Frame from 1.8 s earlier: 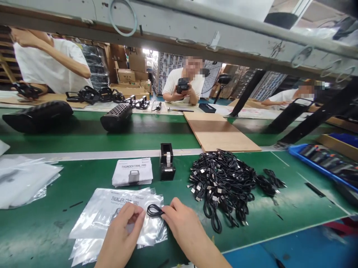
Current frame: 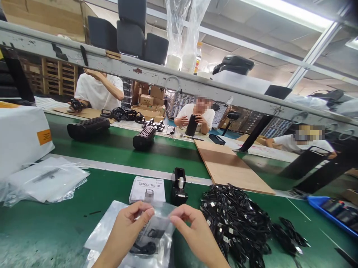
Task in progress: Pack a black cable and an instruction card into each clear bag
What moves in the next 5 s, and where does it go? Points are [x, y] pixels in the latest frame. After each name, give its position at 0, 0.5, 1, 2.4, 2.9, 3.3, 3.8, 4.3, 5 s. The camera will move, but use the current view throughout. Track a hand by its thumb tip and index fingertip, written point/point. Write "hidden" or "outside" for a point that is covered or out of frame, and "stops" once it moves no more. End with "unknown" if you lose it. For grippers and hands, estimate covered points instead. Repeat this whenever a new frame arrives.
clear plastic bag: [147, 237] [147, 241] [154, 234] hidden hidden hidden hidden hidden hidden
coiled black cable: [144, 246] [149, 248] [152, 242] hidden hidden hidden hidden hidden hidden
clear plastic bag: [106, 227] [106, 227] [106, 227] [106, 227] [106, 227] [106, 227] [106, 227] [130, 232] [131, 231]
white instruction card: [148, 189] [148, 189] [148, 189] [148, 189] [148, 189] [145, 187] [161, 240] [189, 239] [187, 248]
left hand: [154, 210]/[153, 216] [143, 204]/[149, 198] [155, 211]/[150, 226] unknown
right hand: [171, 220]/[170, 217] [174, 216]/[164, 216] [185, 186]/[184, 195] [184, 198]/[185, 195] [148, 208]/[145, 185] [149, 192]/[147, 191] [180, 229]/[175, 229] [202, 239]/[199, 242] [204, 249]/[201, 257]

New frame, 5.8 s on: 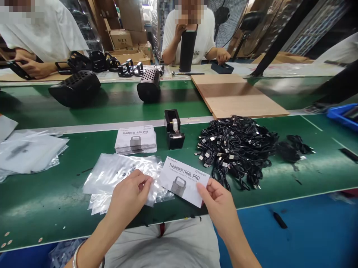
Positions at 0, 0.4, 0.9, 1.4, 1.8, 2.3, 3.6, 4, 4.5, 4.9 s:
clear plastic bag: [122, 179] [122, 177] [121, 178] [123, 178] [128, 176] [125, 178] [119, 192] [119, 204] [129, 189] [137, 185]
white instruction card: [184, 181] [180, 186] [169, 197] [142, 175] [144, 174] [141, 173] hidden hidden hidden [77, 180]
coiled black cable: hidden hidden hidden hidden hidden [207, 183] [118, 180] [108, 212] [124, 183] [128, 181]
bunch of black cables: hidden hidden hidden [232, 148] [227, 154] [210, 155] [201, 152] stops
left hand: [151, 179]/[152, 186] [152, 180]/[153, 183] [154, 186]/[154, 188] [154, 187]/[151, 190] [157, 187]/[153, 187] [158, 184]/[155, 189] [113, 152]/[115, 160] [119, 186]/[136, 161] [119, 157]/[128, 161] [116, 157]/[125, 158]
right hand: [197, 182]/[194, 181] [189, 190]/[188, 195] [184, 201]/[181, 210] [195, 166]/[192, 163] [222, 154]/[230, 147] [216, 181]/[203, 178] [123, 183]/[130, 180] [99, 211]/[101, 195] [156, 156]/[154, 140] [149, 154]/[142, 157]

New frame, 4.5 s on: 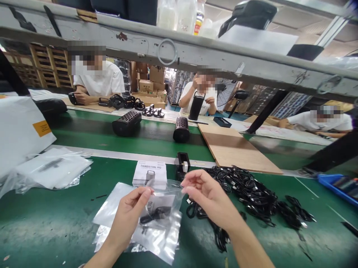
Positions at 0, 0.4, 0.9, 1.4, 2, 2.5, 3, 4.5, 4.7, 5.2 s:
clear plastic bag: [112, 207] [112, 207] [112, 207] [112, 207] [112, 207] [112, 207] [112, 207] [135, 208] [134, 208] [132, 207]
white instruction card: [150, 173] [150, 173] [150, 173] [150, 173] [150, 173] [150, 173] [149, 173] [192, 237] [181, 249] [172, 226]
left hand: [151, 190]/[154, 195] [145, 189]/[148, 191] [153, 194]/[153, 196] [150, 192]/[150, 197] [153, 199]/[151, 205] unknown
right hand: [184, 196]/[182, 183] [171, 191]/[165, 194] [192, 177]/[187, 174] [187, 181]/[185, 187] [154, 203]/[161, 223] [152, 187]/[150, 170] [149, 188]/[145, 192] [201, 236]/[196, 233] [192, 245]/[186, 243] [189, 230]/[190, 239]

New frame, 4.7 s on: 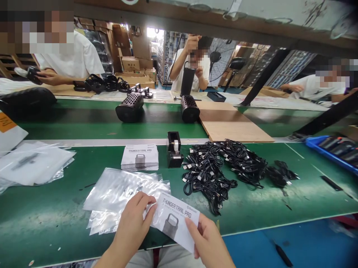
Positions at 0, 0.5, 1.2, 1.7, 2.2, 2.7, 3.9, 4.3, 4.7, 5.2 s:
clear plastic bag: [124, 193] [120, 193] [122, 191] [123, 191] [123, 192] [125, 192] hidden [120, 195] [116, 192] [119, 194]
white instruction card: [175, 220] [165, 204] [180, 196] [175, 200] [170, 205] [171, 202] [165, 198] [168, 197] [165, 197] [158, 204]
left hand: [156, 205]/[155, 204] [154, 202]/[154, 206] [150, 198]/[156, 194] [152, 204]/[155, 199] [159, 209]/[156, 203] [155, 206]/[156, 210] unknown
right hand: [184, 216]/[180, 215] [179, 205]/[182, 211] [195, 196]/[197, 204] [188, 200]/[192, 209] [184, 204]/[189, 213] [184, 204]/[187, 214] [167, 201]/[167, 192] [171, 196]/[172, 186] [169, 197]/[174, 192] [164, 203]/[170, 197]

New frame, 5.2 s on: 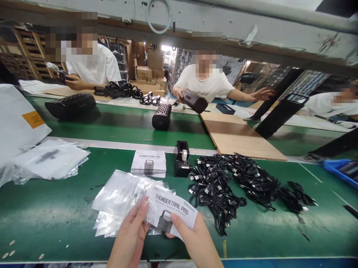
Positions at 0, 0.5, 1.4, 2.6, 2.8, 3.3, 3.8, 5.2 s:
clear plastic bag: [131, 197] [147, 199] [148, 202] [137, 202] [137, 201] [137, 201] [134, 197] [139, 198]
white instruction card: [171, 213] [168, 197] [168, 196] [186, 202] [185, 201] [181, 207] [170, 220] [137, 199]
left hand: [149, 201]/[150, 193] [144, 199]/[148, 192] [121, 189]/[125, 180] [146, 197]/[145, 197] [151, 202]/[146, 204] [151, 203]/[151, 208] [155, 209]/[153, 209] [156, 204]/[155, 210]
right hand: [172, 212]/[176, 207] [169, 203]/[171, 189] [170, 204]/[167, 203] [201, 200]/[200, 206] [196, 207]/[196, 208] [191, 209]/[190, 214] [183, 216]/[182, 226] [209, 177]/[210, 179]

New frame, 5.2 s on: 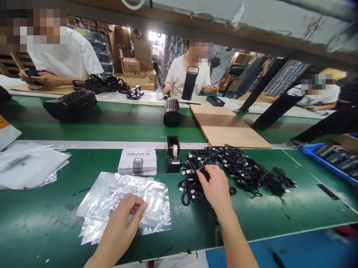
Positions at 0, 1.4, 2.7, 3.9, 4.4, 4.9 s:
clear plastic bag: [126, 201] [133, 248] [138, 209] [138, 205] hidden hidden
white instruction card: [124, 203] [129, 238] [146, 203] [140, 197] hidden hidden
coiled black cable: [202, 176] [128, 265] [137, 213] [137, 213] hidden hidden
left hand: [145, 205]/[144, 211] [116, 237]/[140, 188] [140, 186]/[141, 190] [137, 191]/[137, 190] unknown
right hand: [199, 172]/[200, 174] [125, 267]/[134, 255] [173, 172]/[166, 164] [141, 189]/[150, 204] [137, 180]/[135, 163] [136, 170]/[135, 173]

